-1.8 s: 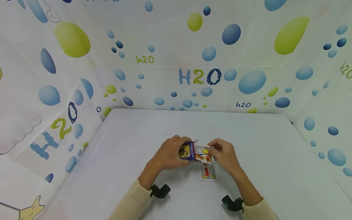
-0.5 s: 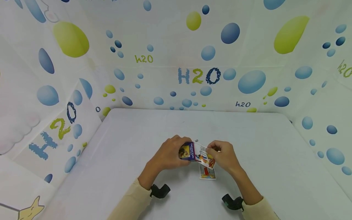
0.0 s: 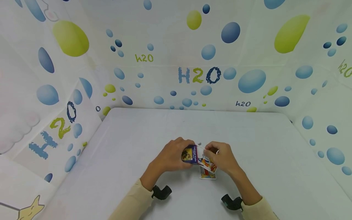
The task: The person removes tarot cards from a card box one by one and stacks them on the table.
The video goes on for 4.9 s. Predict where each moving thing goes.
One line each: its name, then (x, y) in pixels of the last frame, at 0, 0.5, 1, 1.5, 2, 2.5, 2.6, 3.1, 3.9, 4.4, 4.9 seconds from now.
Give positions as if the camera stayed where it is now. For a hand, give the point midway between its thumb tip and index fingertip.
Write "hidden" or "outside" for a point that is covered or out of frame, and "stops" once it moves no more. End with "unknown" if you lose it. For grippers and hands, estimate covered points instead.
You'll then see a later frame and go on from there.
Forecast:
purple tarot card box: (190, 154) (190, 154) (184, 148) (182, 147) (182, 147) (183, 148) (183, 148) (187, 152) (193, 158) (193, 158) (190, 154)
tarot card with colorful robed figure: (207, 163) (209, 166) (209, 160) (207, 164) (204, 167) (206, 168) (205, 168) (205, 174) stops
left hand: (190, 155) (189, 155) (183, 149) (181, 147) (182, 148) (182, 148) (182, 149) (187, 152) (193, 158) (193, 158) (190, 154)
right hand: (200, 151) (200, 153) (206, 153) (206, 158) (206, 164) (206, 164) (206, 164) (205, 152) (198, 156) (200, 155) (198, 148)

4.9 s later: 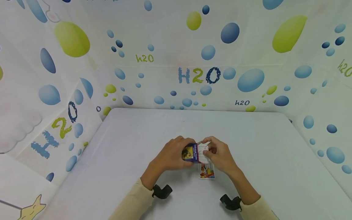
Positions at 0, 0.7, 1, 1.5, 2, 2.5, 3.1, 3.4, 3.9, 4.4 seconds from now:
purple tarot card box: (190, 153) (185, 147) (181, 144) (180, 144) (187, 149) (189, 152) (189, 153) (187, 150) (179, 144) (177, 142)
tarot card with red heart: (203, 153) (200, 150) (199, 149) (198, 147) (202, 153) (203, 157) (204, 158) (205, 158) (206, 156) (207, 160)
left hand: (191, 153) (185, 148) (182, 145) (181, 144) (187, 150) (190, 152) (190, 154) (187, 151) (179, 145) (177, 142)
right hand: (198, 147) (203, 146) (204, 146) (202, 146) (201, 148) (200, 148) (200, 150) (203, 151) (206, 151) (206, 149)

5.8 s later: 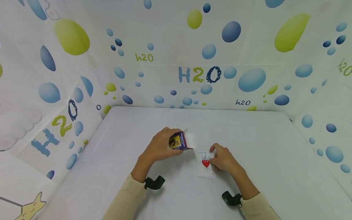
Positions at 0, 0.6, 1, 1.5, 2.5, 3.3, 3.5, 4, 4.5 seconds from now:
purple tarot card box: (178, 141) (180, 142) (184, 146) (191, 152) (193, 154) (190, 151) (190, 150) (188, 149) (187, 148)
left hand: (178, 141) (180, 143) (184, 146) (191, 152) (194, 155) (191, 151) (190, 151) (189, 150) (188, 149)
right hand: (205, 156) (206, 155) (206, 145) (196, 148) (197, 151) (199, 147) (199, 147) (201, 146) (202, 145)

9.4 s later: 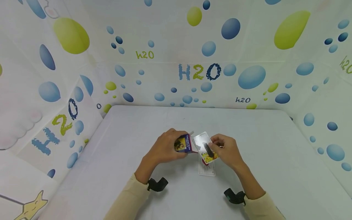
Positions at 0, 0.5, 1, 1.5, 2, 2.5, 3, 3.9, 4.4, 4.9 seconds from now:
purple tarot card box: (183, 144) (181, 142) (181, 142) (181, 142) (181, 142) (182, 142) (185, 146) (191, 153) stops
tarot card with black-cloaked figure: (206, 147) (208, 150) (207, 157) (206, 161) (206, 163) (207, 163) (205, 172) stops
left hand: (183, 144) (181, 142) (181, 142) (182, 142) (182, 142) (182, 143) (186, 146) (192, 154) stops
right hand: (205, 144) (208, 148) (206, 153) (207, 159) (209, 163) (209, 163) (204, 153) (196, 150) (195, 151) (195, 148)

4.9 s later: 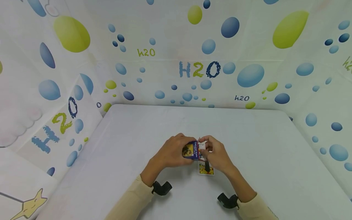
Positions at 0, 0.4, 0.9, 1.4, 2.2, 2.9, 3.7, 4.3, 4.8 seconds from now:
purple tarot card box: (190, 150) (188, 148) (186, 146) (183, 145) (187, 150) (187, 149) (184, 146) stops
left hand: (191, 151) (189, 149) (186, 147) (183, 146) (188, 150) (188, 149) (185, 147) stops
right hand: (195, 146) (198, 145) (201, 144) (202, 144) (200, 147) (200, 146) (201, 147) (201, 145) (204, 143)

